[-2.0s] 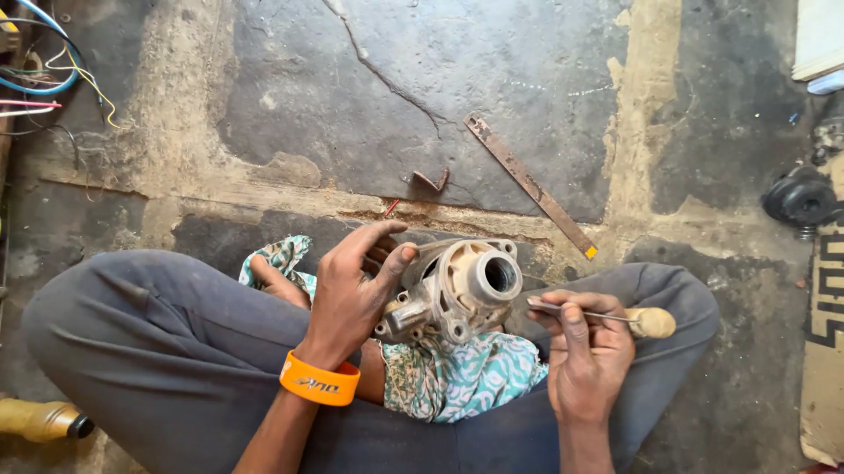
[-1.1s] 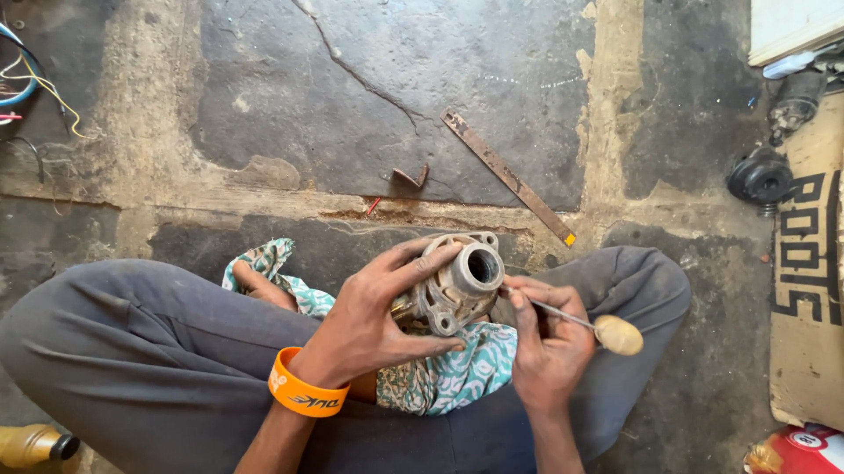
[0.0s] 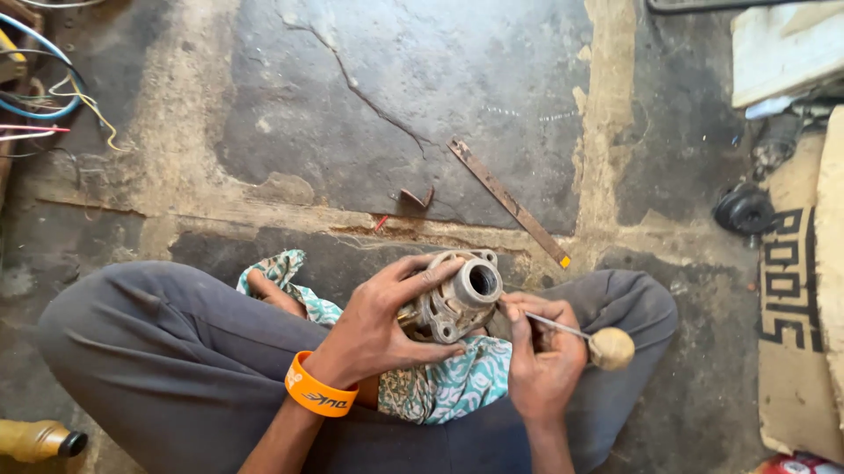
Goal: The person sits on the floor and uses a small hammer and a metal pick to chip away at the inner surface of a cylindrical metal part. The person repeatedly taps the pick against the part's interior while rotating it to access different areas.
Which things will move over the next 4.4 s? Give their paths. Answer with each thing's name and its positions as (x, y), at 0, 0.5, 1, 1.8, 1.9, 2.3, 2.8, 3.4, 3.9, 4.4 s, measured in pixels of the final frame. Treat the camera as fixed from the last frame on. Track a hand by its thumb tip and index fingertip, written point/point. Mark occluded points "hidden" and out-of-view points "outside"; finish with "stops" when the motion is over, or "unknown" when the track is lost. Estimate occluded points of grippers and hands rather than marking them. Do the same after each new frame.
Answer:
metal pick with wooden handle: (591, 340) (586, 342) (578, 338) (576, 336) (578, 334) (576, 339) (572, 331) (571, 255) (540, 244) (552, 249)
left hand: (457, 351)/(458, 258) (455, 352)/(457, 260) (452, 354)/(457, 260) (454, 357)/(456, 264) (453, 356)/(454, 263) (452, 359)/(452, 266) (450, 357)/(450, 266) (453, 361)/(433, 255) (435, 347)/(436, 250) (437, 311)/(455, 240)
right hand: (513, 315)/(519, 315) (512, 315)/(520, 316) (513, 312)/(518, 313) (515, 308)/(517, 309) (513, 305)/(515, 306) (511, 310)/(516, 310) (510, 309)/(512, 309) (513, 251)/(510, 250) (502, 247)/(487, 248) (506, 242)/(498, 236)

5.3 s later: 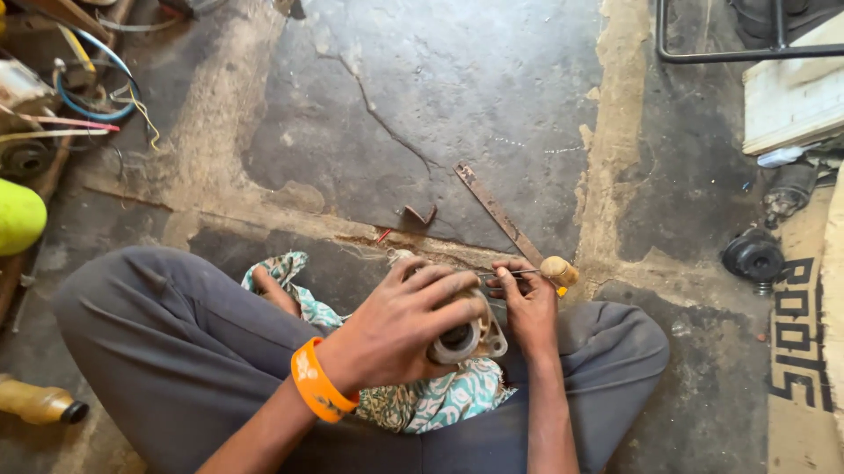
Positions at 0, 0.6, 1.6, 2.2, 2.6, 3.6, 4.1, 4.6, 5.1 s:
cylindrical metal motor housing: (462, 333) (446, 344) (472, 317) (436, 315) (432, 316) (421, 307) (420, 304) stops
metal pick with wooden handle: (545, 270) (587, 296) (568, 327) (552, 364) (557, 381) (556, 403) (533, 413) (531, 408) (528, 404)
left hand: (454, 364)/(477, 308) (461, 369)/(466, 300) (473, 366)/(486, 278) (453, 345)/(450, 287) (448, 348)/(458, 291) (442, 344)/(439, 259) (440, 337)/(436, 253) (441, 328)/(435, 255) (440, 325)/(435, 254)
right hand: (501, 270)/(494, 267) (539, 279)/(536, 270) (511, 314)/(505, 307) (478, 351)/(479, 342) (478, 343)/(477, 331) (489, 343)/(499, 335) (476, 336)/(486, 333) stops

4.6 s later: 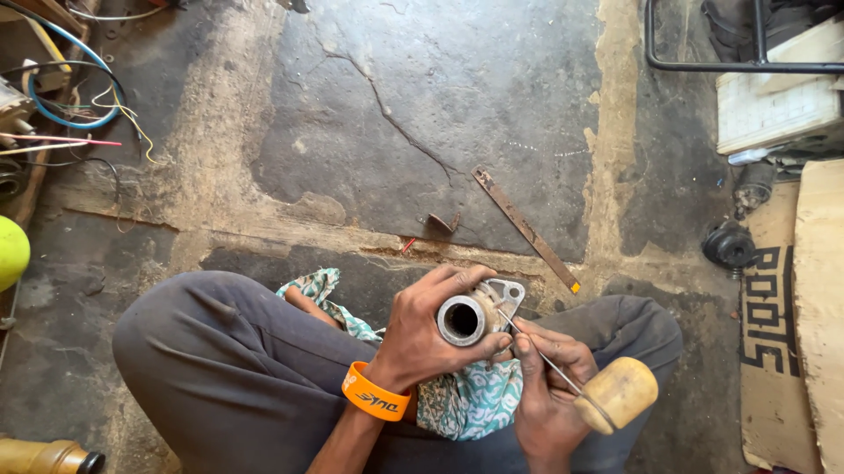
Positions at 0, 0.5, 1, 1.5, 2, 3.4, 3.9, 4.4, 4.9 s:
cylindrical metal motor housing: (476, 316) (475, 314) (472, 312) (471, 313) (482, 311) (473, 306) (482, 309) (490, 319) (503, 314)
metal pick with wooden handle: (592, 407) (588, 403) (584, 398) (585, 393) (599, 384) (594, 375) (602, 340) (609, 348) (604, 326)
left hand: (505, 340)/(485, 267) (505, 339)/(485, 266) (501, 337)/(479, 266) (502, 338)/(481, 267) (508, 332)/(486, 265) (503, 328)/(478, 259) (512, 326)/(489, 257) (515, 342)/(507, 270) (507, 339)/(514, 268)
right hand: (524, 343)/(534, 341) (524, 341)/(533, 337) (523, 338)/(533, 334) (519, 335)/(529, 332) (531, 325)/(545, 326) (527, 322)/(540, 324) (534, 300)/(545, 301) (545, 311)/(552, 314) (547, 304)/(552, 308)

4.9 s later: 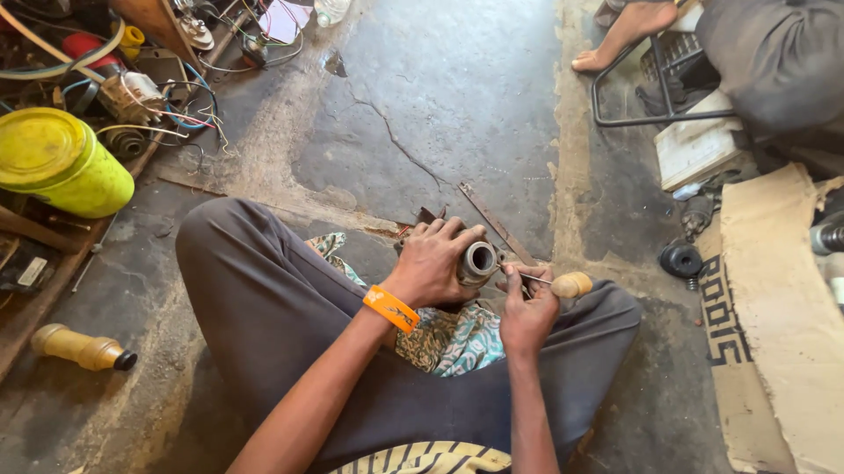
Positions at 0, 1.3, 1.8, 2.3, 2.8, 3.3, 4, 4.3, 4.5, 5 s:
cylindrical metal motor housing: (472, 267) (482, 267) (492, 267) (473, 260) (474, 260) (479, 289) (473, 301) stops
metal pick with wooden handle: (557, 284) (553, 276) (564, 278) (538, 267) (542, 272) (508, 271) (569, 332) (553, 334) (556, 330) (555, 347)
left hand: (476, 291)/(480, 227) (475, 299)/(489, 244) (493, 300)/(500, 242) (501, 258)/(477, 232) (471, 290)/(477, 239) (475, 326)/(477, 268) (479, 335)/(473, 261) (487, 326)/(479, 266) (488, 295)/(477, 271) (488, 294)/(477, 270)
right hand: (510, 267)/(515, 271) (518, 274)/(514, 271) (527, 272)/(523, 275) (507, 262)/(501, 255) (522, 243)/(504, 235) (474, 258)/(469, 256) (523, 311)/(517, 307) (503, 315)/(496, 312) (504, 315)/(499, 313) (503, 320)/(499, 320)

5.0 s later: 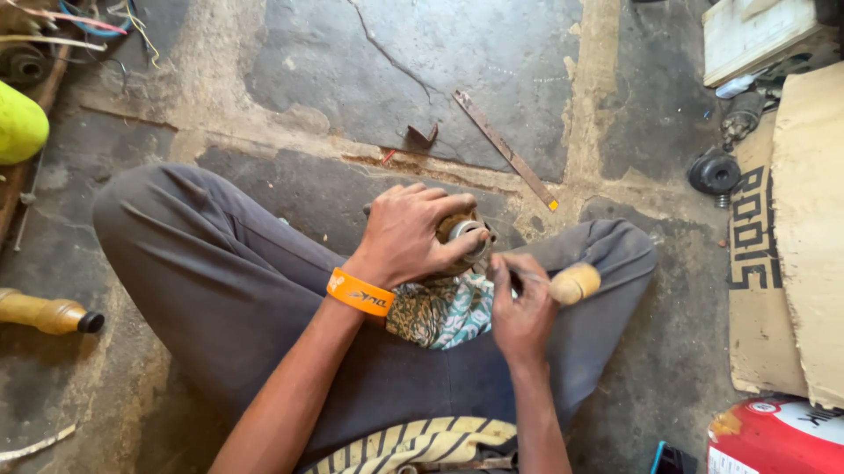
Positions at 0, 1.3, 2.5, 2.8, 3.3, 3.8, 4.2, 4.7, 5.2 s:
metal pick with wooden handle: (558, 287) (585, 268) (576, 278) (576, 274) (572, 270) (573, 212) (565, 195) (582, 209) (590, 224)
right hand: (499, 259)/(496, 258) (513, 251)/(508, 257) (505, 254)/(502, 254) (508, 255)/(504, 253) (506, 250)/(505, 248) (513, 237)/(517, 235) (517, 233)/(523, 233) (515, 238)/(515, 241) (518, 243)/(515, 247)

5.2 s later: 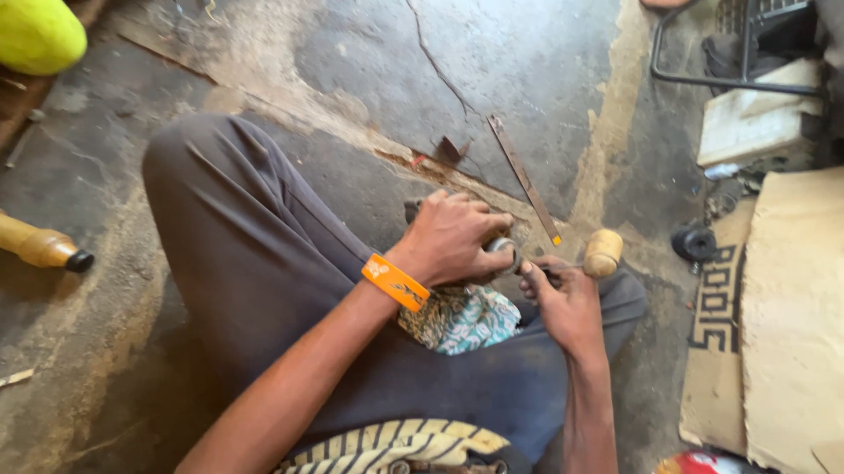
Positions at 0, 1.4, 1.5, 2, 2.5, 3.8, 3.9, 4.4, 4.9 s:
metal pick with wooden handle: (595, 262) (572, 308) (570, 314) (570, 311) (570, 312) (564, 317) (566, 314) stops
right hand: (526, 266)/(520, 270) (517, 281)/(509, 275) (516, 283)/(505, 278) (521, 282)/(510, 276) (520, 282)/(507, 279) (512, 280)/(508, 274) stops

